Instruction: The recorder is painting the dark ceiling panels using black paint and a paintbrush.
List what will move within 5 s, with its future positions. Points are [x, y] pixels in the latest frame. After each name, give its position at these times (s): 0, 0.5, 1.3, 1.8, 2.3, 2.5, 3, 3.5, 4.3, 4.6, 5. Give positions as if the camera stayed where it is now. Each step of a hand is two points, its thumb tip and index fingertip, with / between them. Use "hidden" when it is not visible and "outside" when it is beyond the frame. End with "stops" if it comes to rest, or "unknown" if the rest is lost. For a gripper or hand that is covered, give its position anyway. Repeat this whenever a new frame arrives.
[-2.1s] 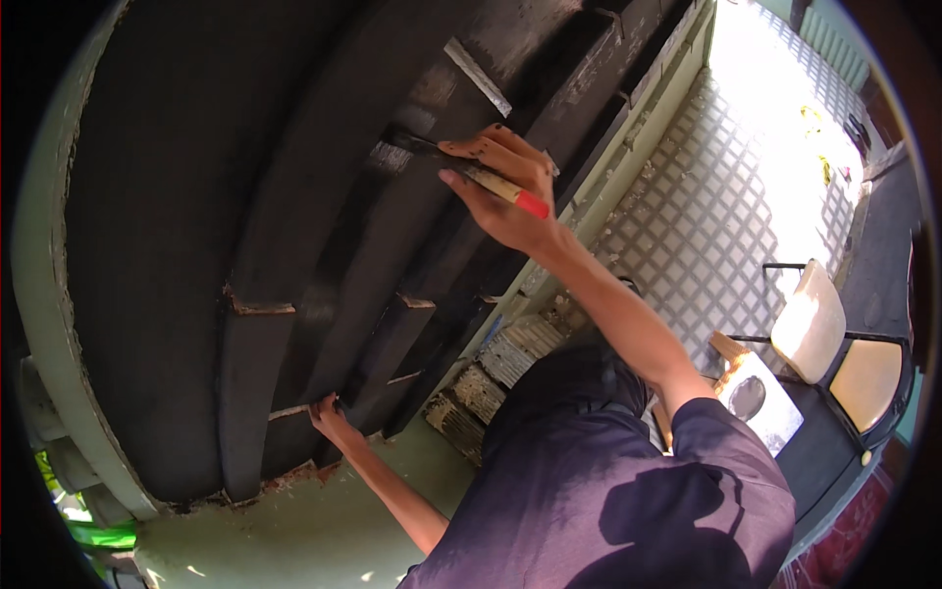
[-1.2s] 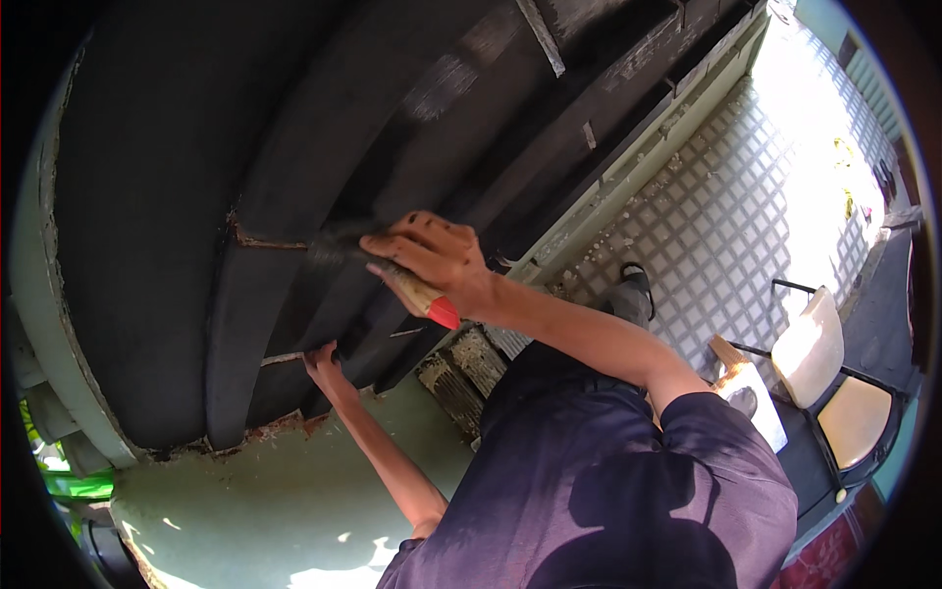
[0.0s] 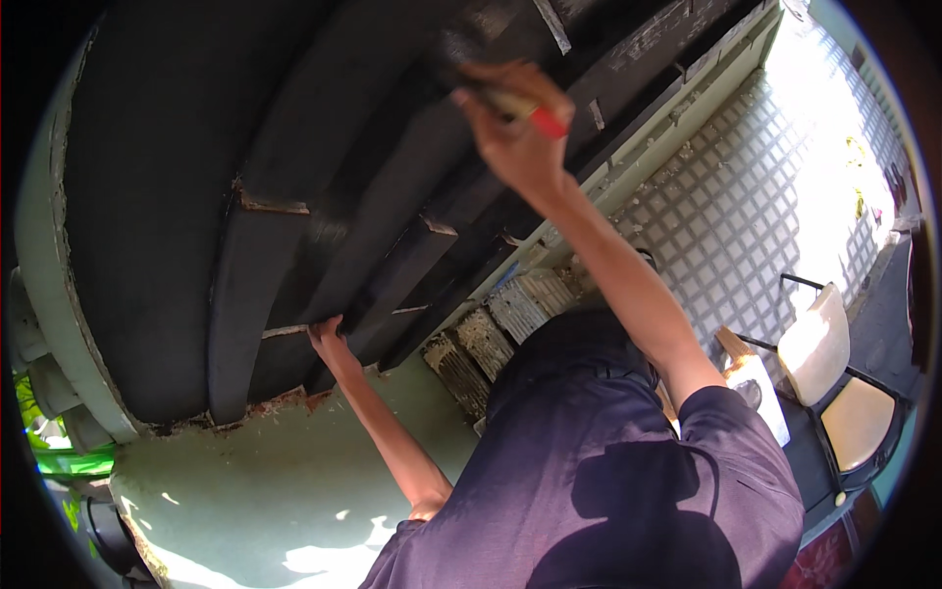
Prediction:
paintbrush with red-tipped wooden handle: [496, 96] [495, 135] [479, 193] [567, 100] [595, 77] [610, 51] [540, 119] [535, 152] [523, 119] [464, 182] [487, 138]
right hand: [469, 91]/[475, 79] [497, 120]/[504, 99] [475, 186]/[473, 173] [554, 110]/[560, 97] [577, 84]/[579, 65] [608, 62]/[614, 42] [537, 114]/[541, 90] [530, 140]/[536, 121] [510, 118]/[513, 96] [465, 169]/[460, 156] [476, 148]/[476, 131]

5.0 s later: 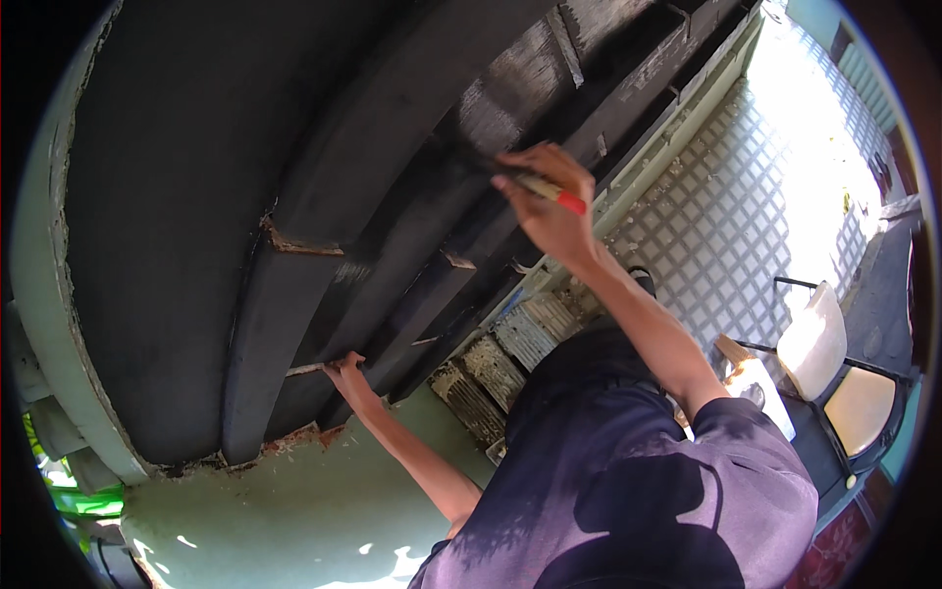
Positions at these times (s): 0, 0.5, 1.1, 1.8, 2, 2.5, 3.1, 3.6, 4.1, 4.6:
paintbrush with red-tipped wooden handle: [514, 175] [455, 271] [617, 129] [611, 119] [592, 130] [584, 152] [585, 149] [578, 116] [602, 102] [576, 113]
right hand: [503, 185]/[504, 169] [457, 271]/[452, 256] [596, 127]/[612, 119] [596, 119]/[605, 110] [588, 130]/[600, 116] [575, 145]/[589, 128] [568, 148]/[581, 131] [571, 118]/[582, 98] [571, 107]/[586, 86] [567, 119]/[580, 97]

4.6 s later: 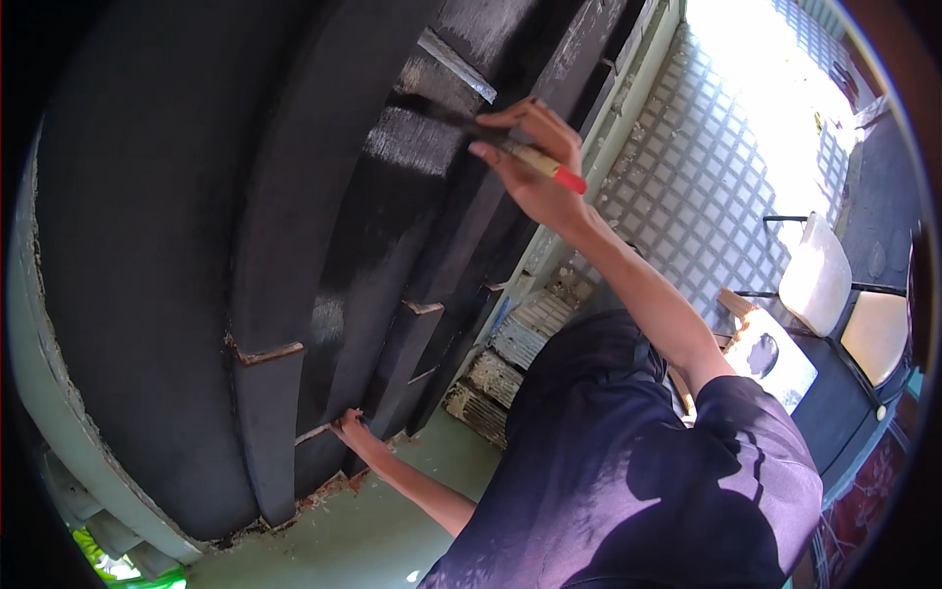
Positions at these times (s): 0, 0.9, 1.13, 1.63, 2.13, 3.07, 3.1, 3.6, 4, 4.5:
paintbrush with red-tipped wooden handle: [490, 138] [468, 169] [522, 130] [500, 103] [512, 119] [505, 86] [493, 98] [538, 91] [556, 93] [509, 111]
right hand: [483, 146]/[488, 121] [446, 162]/[448, 139] [501, 136]/[518, 116] [501, 98]/[505, 83] [501, 119]/[508, 98] [491, 101]/[502, 74] [484, 108]/[493, 82] [518, 100]/[529, 72] [537, 102]/[550, 80] [503, 102]/[509, 80]

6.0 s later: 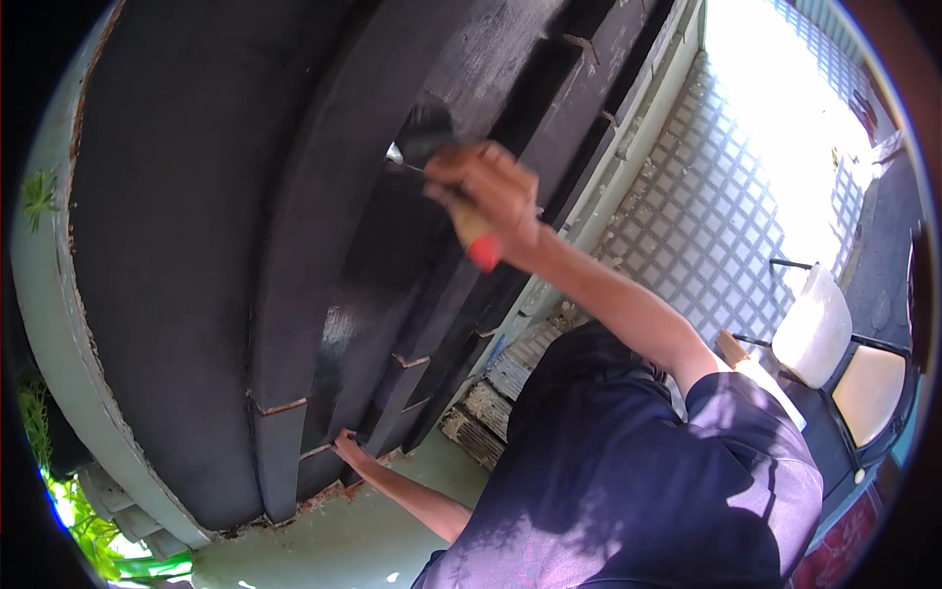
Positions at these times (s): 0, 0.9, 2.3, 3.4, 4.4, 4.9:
paintbrush with red-tipped wooden handle: [452, 191] [465, 300] [410, 366] [520, 353] [377, 443] [422, 383]
left hand: [343, 430]/[342, 438] [354, 431]/[343, 428] [358, 425]/[345, 423] [542, 369]/[515, 372] [368, 431]/[376, 437] [413, 371]/[415, 386]
right hand: [440, 192]/[439, 177] [467, 305]/[465, 281] [411, 359]/[392, 350] [531, 363]/[519, 352] [575, 306]/[561, 302] [567, 271]/[557, 271]

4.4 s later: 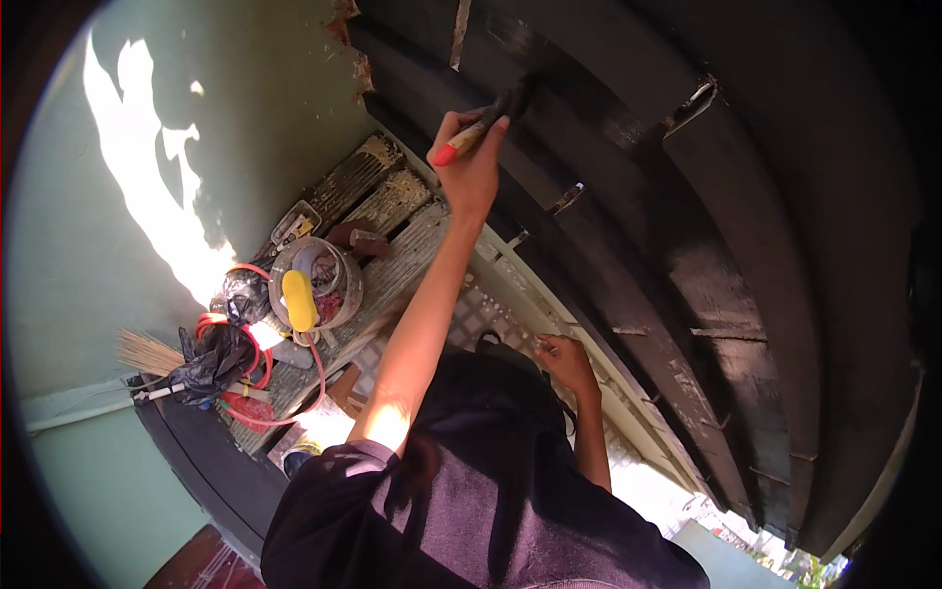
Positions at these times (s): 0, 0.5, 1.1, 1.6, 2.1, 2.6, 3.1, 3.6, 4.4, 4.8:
paintbrush with red-tipped wooden handle: [481, 127] [555, 224] [548, 228] [572, 237] [601, 269] [568, 215] [521, 149] [586, 249] [577, 207] [494, 133]
left hand: [506, 125]/[490, 128] [571, 219]/[554, 216] [573, 227]/[560, 221] [584, 233]/[575, 224] [616, 259]/[603, 257] [585, 205]/[571, 206] [554, 153]/[535, 147] [612, 238]/[596, 234] [600, 211]/[578, 205] [523, 127]/[504, 124]
right hand: [539, 354]/[541, 337] [563, 346]/[561, 333] [570, 367]/[565, 351] [753, 329]/[752, 323] [758, 329]/[760, 322] [759, 333]/[760, 324] [760, 331]/[761, 324] [759, 337]/[761, 327] stops

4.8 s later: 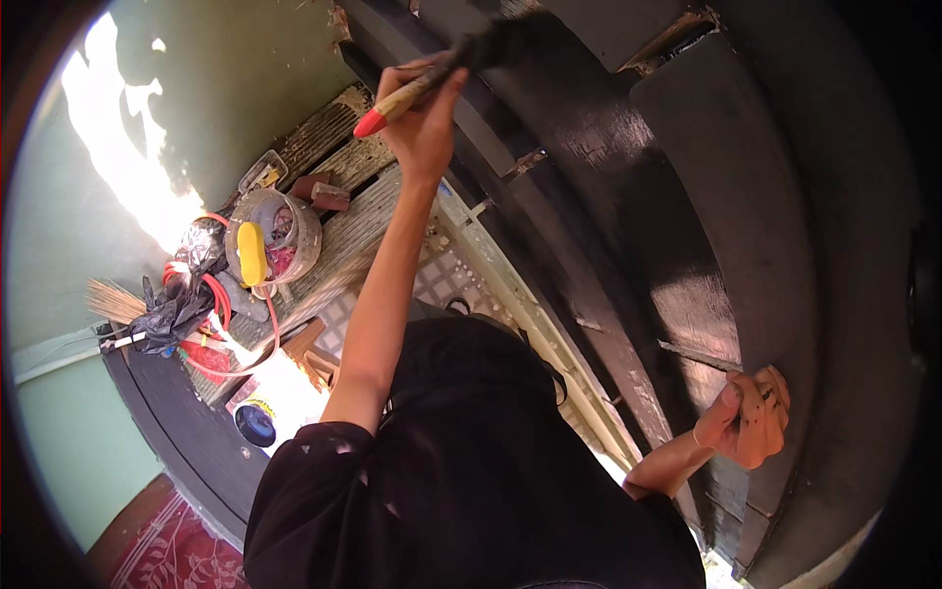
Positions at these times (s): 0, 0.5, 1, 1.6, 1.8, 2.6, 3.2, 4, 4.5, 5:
paintbrush with red-tipped wooden handle: [431, 80] [582, 284] [534, 195] [529, 196] [474, 138] [460, 97] [415, 55] [449, 71] [369, 24] [403, 51]
left hand: [469, 73]/[444, 69] [598, 273]/[595, 259] [551, 187]/[539, 166] [549, 211]/[555, 185] [511, 158]/[500, 132] [481, 100]/[466, 80] [437, 58]/[428, 39] [478, 83]/[475, 64] [399, 26]/[386, 18] [436, 48]/[427, 32]
right hand: [735, 384]/[740, 371] [738, 388]/[744, 374] [733, 378]/[740, 367] [735, 390]/[740, 373] [734, 385]/[740, 369] [733, 382]/[739, 369] [737, 369]/[741, 357] [757, 370]/[761, 362] stops

